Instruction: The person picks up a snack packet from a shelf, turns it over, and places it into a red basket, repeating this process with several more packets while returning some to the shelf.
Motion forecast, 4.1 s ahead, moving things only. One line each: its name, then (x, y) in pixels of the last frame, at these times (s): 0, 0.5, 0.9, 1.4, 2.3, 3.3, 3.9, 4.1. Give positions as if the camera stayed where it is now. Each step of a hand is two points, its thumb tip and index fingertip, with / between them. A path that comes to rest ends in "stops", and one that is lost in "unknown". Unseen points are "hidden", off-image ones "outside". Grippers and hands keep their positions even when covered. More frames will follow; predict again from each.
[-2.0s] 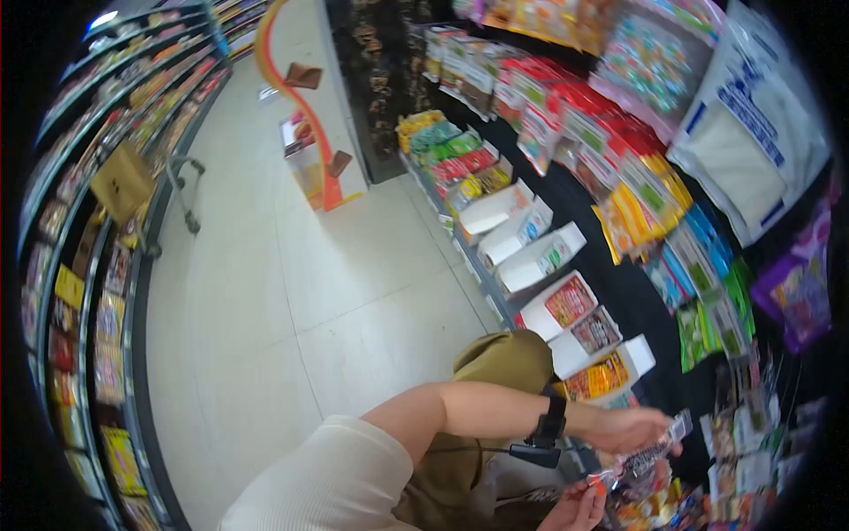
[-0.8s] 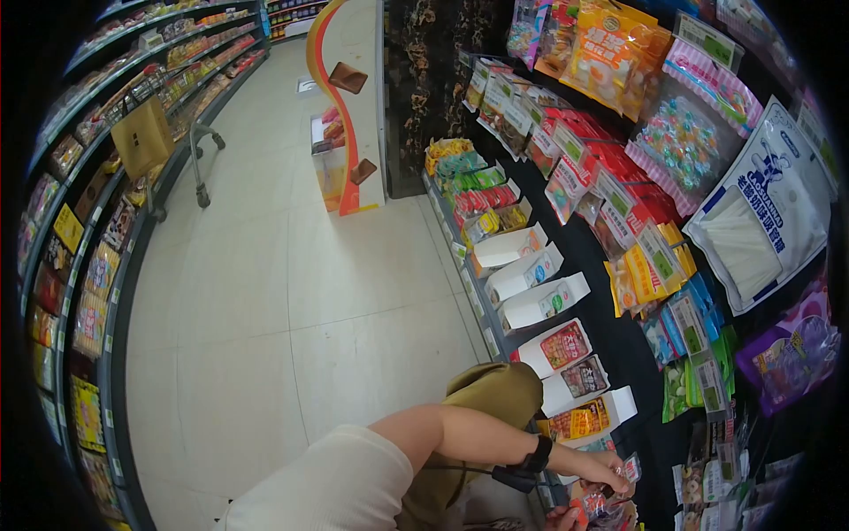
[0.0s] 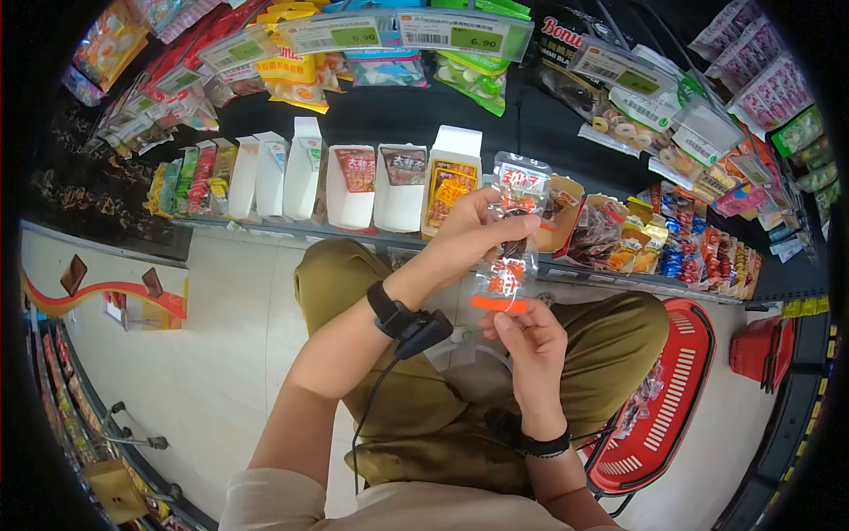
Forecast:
clear jerky packet with orange edge: (512, 234) (512, 250) (493, 259) (374, 171) (586, 346) (626, 431) (652, 436) (678, 412)
left hand: (527, 223)/(528, 208) (527, 233)/(527, 222) (521, 214)/(520, 212) (421, 179)/(437, 191) (589, 332)/(596, 332) (628, 412)/(629, 406) (652, 417)/(652, 410) (677, 394)/(682, 374)
right hand: (500, 321)/(499, 303) (496, 328)/(495, 315) (472, 306)/(471, 293) (394, 245)/(392, 232) (538, 413)/(529, 397) (580, 476)/(583, 464) (615, 477)/(617, 466) (674, 444)/(673, 421)

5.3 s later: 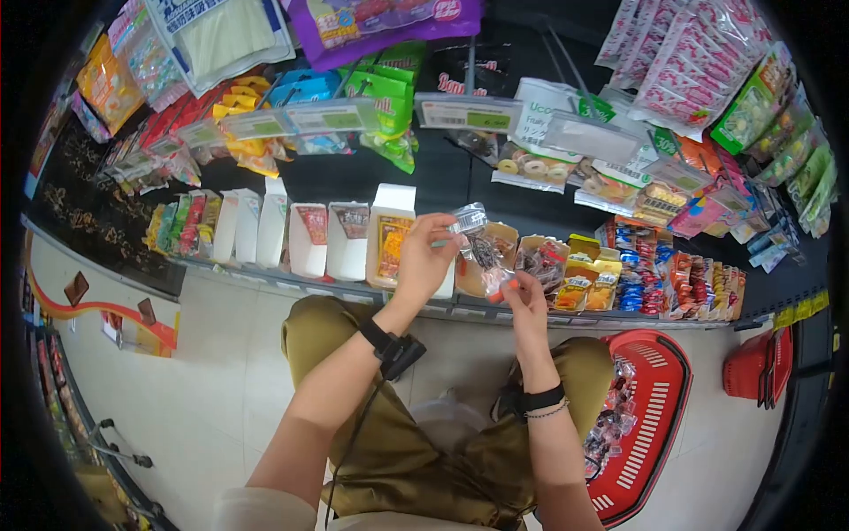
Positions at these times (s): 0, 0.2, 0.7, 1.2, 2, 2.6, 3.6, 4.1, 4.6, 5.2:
clear jerky packet with orange edge: (484, 251) (469, 263) (465, 273) (485, 279) hidden hidden hidden hidden hidden hidden
clear jerky packet with orange edge: hidden hidden hidden hidden (489, 246) (470, 287) (431, 316) (607, 358) hidden hidden
left hand: (459, 243)/(453, 223) (448, 246)/(442, 222) (455, 247)/(455, 217) (480, 263)/(484, 232) (496, 256)/(488, 241) (453, 262)/(454, 245) (450, 248)/(453, 254) (577, 317)/(605, 324) (499, 286)/(488, 263) (484, 290)/(490, 274)
right hand: (506, 286)/(514, 273) (483, 311)/(476, 300) (464, 339)/(462, 313) (480, 336)/(481, 320) (497, 330)/(497, 322) (498, 329)/(488, 314) (416, 382)/(418, 367) (560, 399)/(569, 380) (508, 340)/(504, 329) (502, 353)/(497, 345)

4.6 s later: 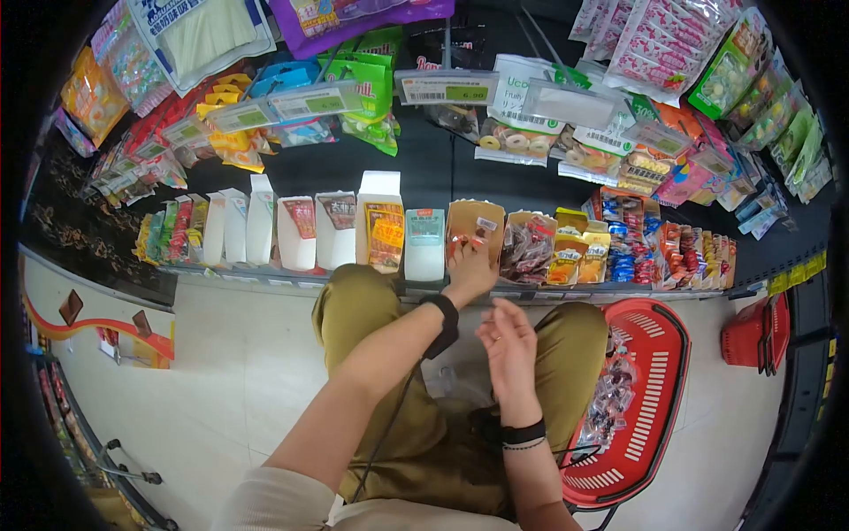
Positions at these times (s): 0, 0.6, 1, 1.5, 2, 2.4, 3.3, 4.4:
clear jerky packet with orange edge: hidden hidden (466, 243) (463, 246) (475, 241) (456, 274) (442, 288) (458, 290)
left hand: (491, 265)/(478, 243) (476, 269)/(481, 253) (455, 240)/(461, 232) (455, 234)/(451, 233) (470, 228)/(470, 226) (467, 219)/(479, 225) (461, 223)/(473, 230) (463, 243)/(459, 229)
right hand: (503, 312)/(498, 302) (499, 326)/(493, 319) (485, 329)/(479, 324) (490, 334)/(485, 329) (508, 342)/(503, 337) (478, 339)/(470, 324) (440, 360)/(436, 342) (461, 361)/(444, 353)

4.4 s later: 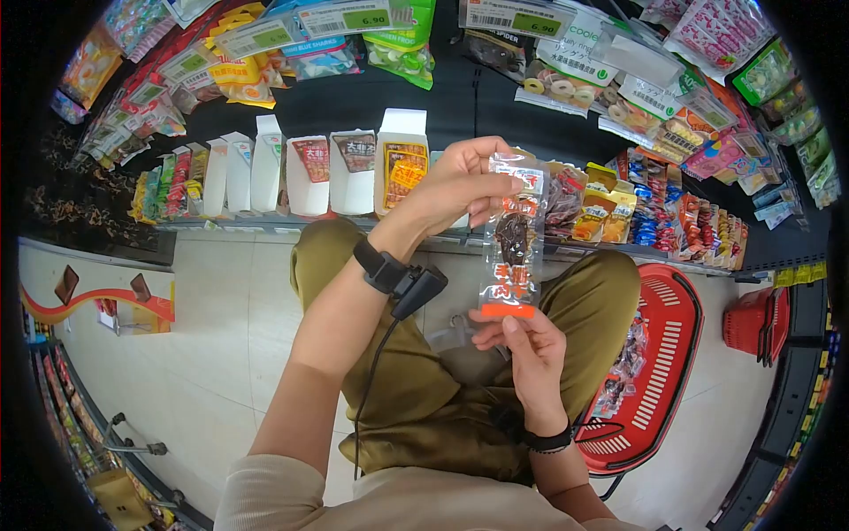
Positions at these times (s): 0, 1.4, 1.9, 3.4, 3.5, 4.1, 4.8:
clear jerky packet with orange edge: (513, 238) (523, 244) (562, 246) (586, 313) (580, 312) (565, 308) (600, 318)
clear jerky packet with orange edge: hidden hidden hidden (610, 347) (606, 342) (597, 329) (617, 317)
left hand: (523, 185)/(517, 170) (529, 190)/(529, 188) (568, 251)/(571, 219) (586, 307)/(609, 309) (578, 310)/(602, 306) (569, 315)/(591, 299) (610, 329)/(619, 309)
right hand: (512, 318)/(492, 308) (518, 317)/(497, 305) (594, 345)/(588, 325) (673, 311)/(688, 272) (669, 304)/(682, 264) (645, 278)/(648, 245) (650, 369)/(648, 363)

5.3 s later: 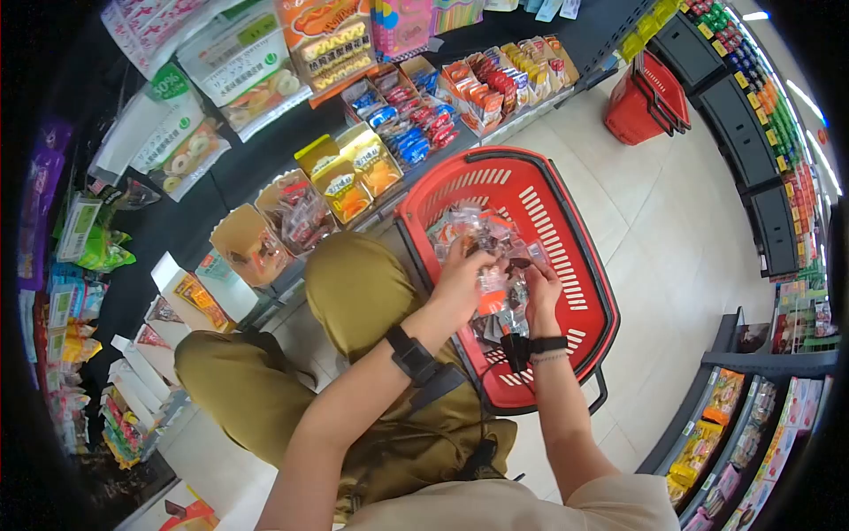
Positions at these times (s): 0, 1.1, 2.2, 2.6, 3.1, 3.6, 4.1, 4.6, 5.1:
clear jerky packet with orange edge: (484, 260) (462, 251) (471, 274) (455, 268) (460, 272) (461, 272) (467, 286) stops
clear jerky packet with orange edge: (525, 260) (552, 283) (486, 277) hidden hidden hidden hidden hidden hidden
clear jerky packet with orange edge: hidden hidden hidden (529, 287) (547, 260) (533, 264) (525, 268) (533, 268) (536, 267)
left hand: (495, 255)/(487, 235) (478, 243)/(485, 230) (493, 280)/(492, 256) (471, 270)/(473, 248) (479, 261)/(479, 252) (477, 277)/(481, 252) (492, 325)/(501, 276) stops
right hand: (531, 265)/(532, 262) (576, 298)/(587, 291) (508, 275)/(518, 254) (528, 286)/(531, 277) (576, 276)/(587, 277) (572, 259)/(588, 240) (553, 242)/(568, 215) (564, 240)/(581, 212) (570, 239)/(590, 209)

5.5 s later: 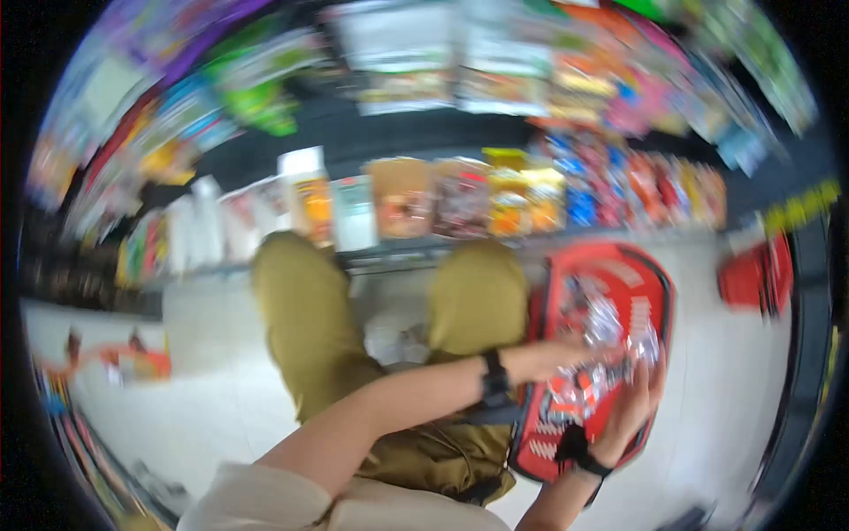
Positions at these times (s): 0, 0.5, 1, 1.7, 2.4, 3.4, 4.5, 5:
clear jerky packet with orange edge: (594, 348) (584, 327) (588, 338) hidden hidden hidden hidden hidden
clear jerky packet with orange edge: (630, 362) (609, 329) (619, 344) hidden hidden hidden hidden hidden
clear jerky packet with orange edge: (405, 211) (405, 211) (405, 211) (405, 211) (380, 196) (357, 229) (355, 239) (553, 302)
left hand: (611, 354)/(612, 356) (599, 341)/(598, 320) (605, 353)/(582, 316) (413, 239)/(409, 221) (380, 206)/(377, 189) (322, 223)/(330, 169) (321, 230)/(331, 192) (534, 293)/(553, 271)
right hand: (641, 361)/(657, 344) (591, 357)/(589, 343) (584, 361)/(587, 347) (596, 339)/(596, 334) (391, 294)/(405, 267) (359, 302)/(366, 277) (332, 321)/(331, 298) (504, 349)/(498, 331)

